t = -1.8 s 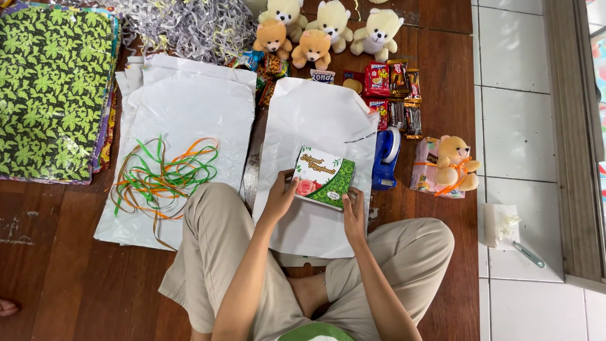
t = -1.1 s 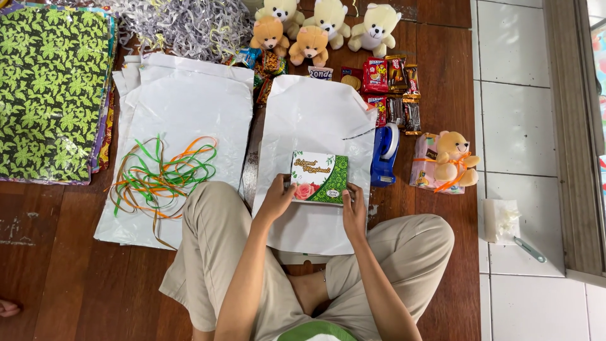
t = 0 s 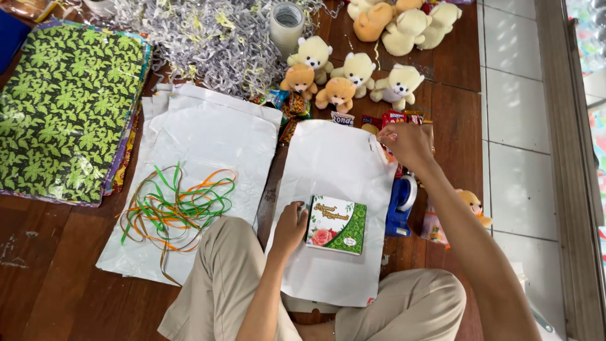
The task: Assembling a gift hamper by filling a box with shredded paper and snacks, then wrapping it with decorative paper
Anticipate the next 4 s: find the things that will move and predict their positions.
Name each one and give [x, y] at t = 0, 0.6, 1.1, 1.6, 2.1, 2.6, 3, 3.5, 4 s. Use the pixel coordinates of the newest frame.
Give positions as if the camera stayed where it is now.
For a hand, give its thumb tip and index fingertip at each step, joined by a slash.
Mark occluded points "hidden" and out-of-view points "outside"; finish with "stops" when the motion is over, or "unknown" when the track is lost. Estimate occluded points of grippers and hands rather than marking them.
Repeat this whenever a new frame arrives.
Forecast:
coral cartoon-print wrapping paper with white back: [331, 196] [331, 196] [331, 196] [326, 203] [325, 207] [326, 206] [325, 203] [324, 199] [326, 193]
left hand: [307, 210]/[303, 203] [297, 197]/[295, 192] [289, 203]/[285, 195] [285, 213]/[280, 202] [274, 220]/[270, 212] [297, 228]/[291, 216] [313, 232]/[314, 213] [325, 237]/[332, 233] [326, 234]/[327, 231]
right hand: [381, 138]/[380, 137] [261, 16]/outside [354, 177]/[345, 173] [363, 254]/[368, 241] [370, 249]/[368, 235] [359, 249]/[361, 241] [318, 287]/[320, 274] [313, 299]/[314, 280] [323, 271]/[325, 268]

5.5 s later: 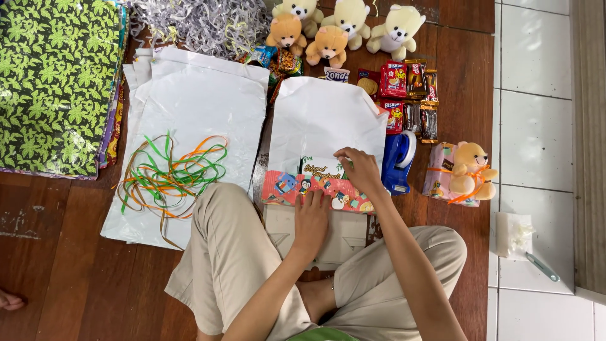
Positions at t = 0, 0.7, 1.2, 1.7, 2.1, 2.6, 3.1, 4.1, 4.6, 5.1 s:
coral cartoon-print wrapping paper with white back: [325, 149] [326, 148] [325, 181] [324, 189] [326, 188] [325, 188] [326, 189] [321, 192] stops
left hand: [322, 209]/[328, 199] [324, 209]/[327, 199] [325, 220]/[332, 199] [326, 227]/[331, 221] [278, 208]/[286, 206] [280, 148]/[269, 144] [308, 208]/[316, 177] [297, 219]/[319, 197] stops
right hand: [341, 158]/[335, 154] [341, 96]/[343, 72] [346, 143]/[343, 142] [338, 219]/[325, 208] [334, 221]/[324, 205] [334, 223]/[319, 211] [336, 225]/[327, 195] [384, 199]/[373, 197] [383, 195]/[364, 198] [372, 184]/[361, 184]

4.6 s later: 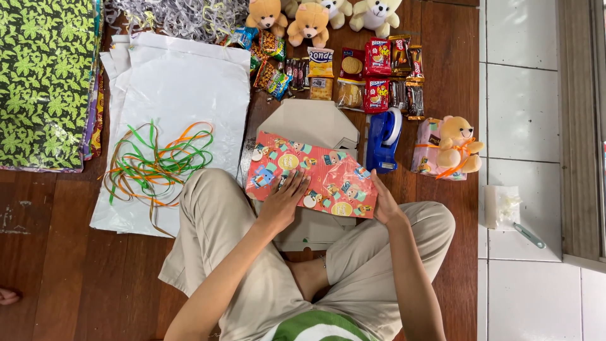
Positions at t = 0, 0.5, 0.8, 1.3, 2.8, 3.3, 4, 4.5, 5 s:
left hand: [289, 203]/[309, 178] [289, 205]/[306, 179] [288, 205]/[305, 178] [290, 205]/[305, 181] [312, 207]/[314, 213] stops
right hand: [373, 173]/[355, 177] [361, 162]/[351, 164] [370, 163]/[362, 159] [314, 206]/[312, 177] [316, 204]/[307, 189] [317, 204]/[307, 189] [316, 205]/[307, 188] [320, 205]/[307, 187] [323, 207]/[309, 186]

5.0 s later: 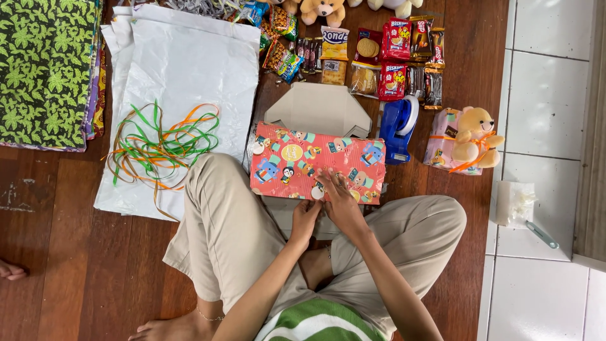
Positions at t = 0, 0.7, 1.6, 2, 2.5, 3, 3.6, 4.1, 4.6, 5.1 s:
left hand: [322, 198]/[322, 205] [323, 199]/[324, 206] [315, 194]/[320, 205] [308, 190]/[315, 200] stops
right hand: [329, 199]/[316, 177] [330, 200]/[315, 177] [326, 197]/[315, 179] [323, 197]/[314, 188] [320, 200]/[309, 186] stops

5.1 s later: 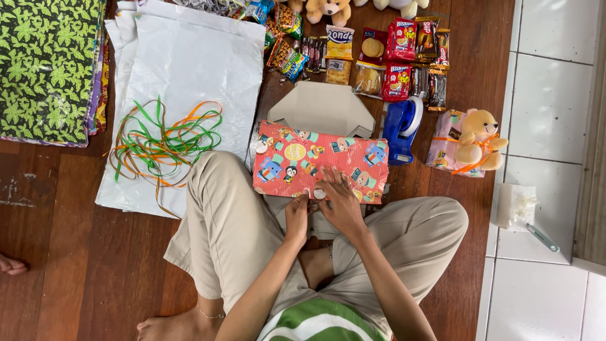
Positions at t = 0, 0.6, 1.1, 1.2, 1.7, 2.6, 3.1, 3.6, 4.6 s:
right hand: [323, 198]/[312, 186] [320, 199]/[310, 187] [312, 190]/[308, 186] [312, 188]/[310, 187] [317, 190]/[316, 195] [316, 194]/[316, 194] [318, 199]/[321, 201] [324, 199]/[327, 200] [355, 185]/[353, 186]

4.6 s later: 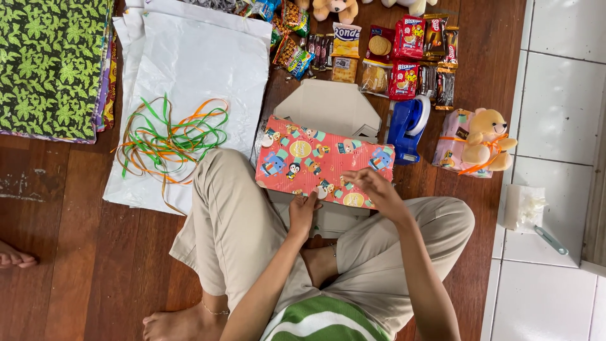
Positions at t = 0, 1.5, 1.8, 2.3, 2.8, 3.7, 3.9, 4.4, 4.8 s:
right hand: [358, 182]/[356, 183] [397, 184]/[411, 170] [393, 174]/[385, 180] [326, 201]/[324, 181] [330, 190]/[325, 182] [326, 195]/[325, 183] stops

